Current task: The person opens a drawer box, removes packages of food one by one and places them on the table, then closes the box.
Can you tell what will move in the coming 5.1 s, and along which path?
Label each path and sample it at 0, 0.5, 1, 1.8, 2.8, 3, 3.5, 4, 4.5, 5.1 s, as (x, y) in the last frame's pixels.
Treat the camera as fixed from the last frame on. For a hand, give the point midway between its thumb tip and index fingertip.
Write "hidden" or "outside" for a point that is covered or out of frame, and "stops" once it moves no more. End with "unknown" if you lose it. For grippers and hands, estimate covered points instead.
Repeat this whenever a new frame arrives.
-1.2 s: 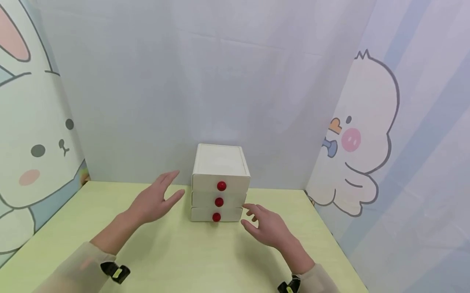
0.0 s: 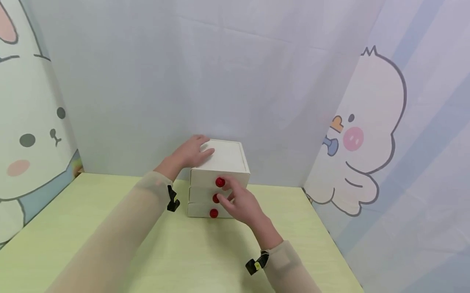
right hand: (218, 189) (214, 186) (213, 184) (212, 184) (213, 186) (213, 187) (213, 191) (213, 193) (213, 196) (212, 199)

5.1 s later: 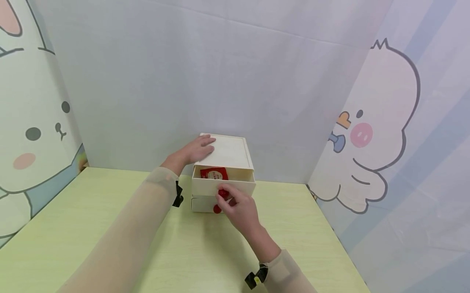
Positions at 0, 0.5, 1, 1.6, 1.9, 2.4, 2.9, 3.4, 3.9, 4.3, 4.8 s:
white top drawer with red knob: (223, 185) (223, 187) (224, 188) (224, 190) (224, 191) (224, 193) (224, 194) (223, 196) (225, 197) stops
right hand: (216, 196) (216, 198) (216, 202) (216, 206) (216, 208) (216, 211) (216, 214) (216, 218) (217, 222) (217, 226) (217, 232)

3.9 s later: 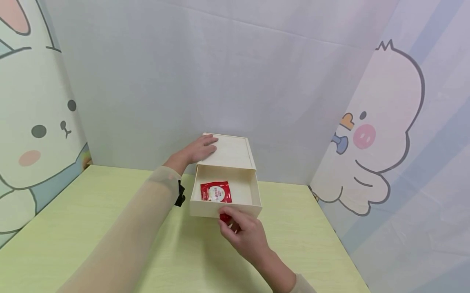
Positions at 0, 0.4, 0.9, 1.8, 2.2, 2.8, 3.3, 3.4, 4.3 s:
right hand: (218, 222) (219, 226) (219, 231) (219, 235) (221, 234) (229, 186) (219, 165) (216, 166) (219, 202)

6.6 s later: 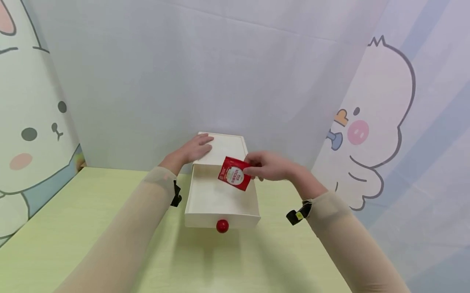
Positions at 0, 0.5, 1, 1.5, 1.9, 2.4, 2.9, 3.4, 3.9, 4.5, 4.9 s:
small red food packet: (235, 174) (249, 160) (265, 154) (276, 165) (272, 175) (263, 189) (258, 187) stops
right hand: (244, 175) (259, 163) (274, 158) (283, 169) (278, 178) (269, 192) (263, 193) (266, 195) (265, 191) stops

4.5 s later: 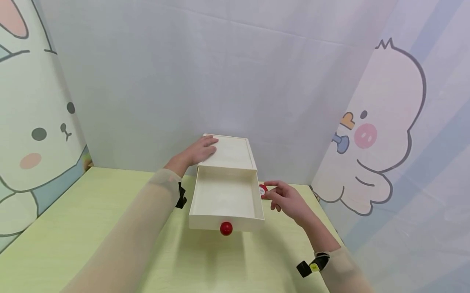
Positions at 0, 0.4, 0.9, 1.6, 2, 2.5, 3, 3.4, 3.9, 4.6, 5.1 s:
white top drawer with red knob: (226, 204) (226, 204) (226, 204) (226, 204) (227, 204) (227, 201) (227, 196) (226, 192) (227, 188) (226, 182) (227, 178)
right hand: (265, 192) (268, 191) (248, 219) (222, 244) (221, 240) (220, 232) (219, 222) (219, 214) (219, 203) (220, 191) (219, 185)

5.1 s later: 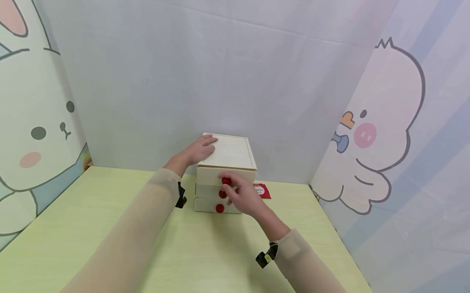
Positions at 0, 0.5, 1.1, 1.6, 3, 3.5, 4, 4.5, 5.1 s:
white middle drawer with red knob: (220, 192) (220, 192) (220, 192) (220, 192) (223, 191) (224, 196) (225, 200) (224, 202) (224, 206)
right hand: (219, 184) (219, 181) (219, 183) (218, 201) (217, 201) (216, 207) (216, 213) (217, 217) (217, 225)

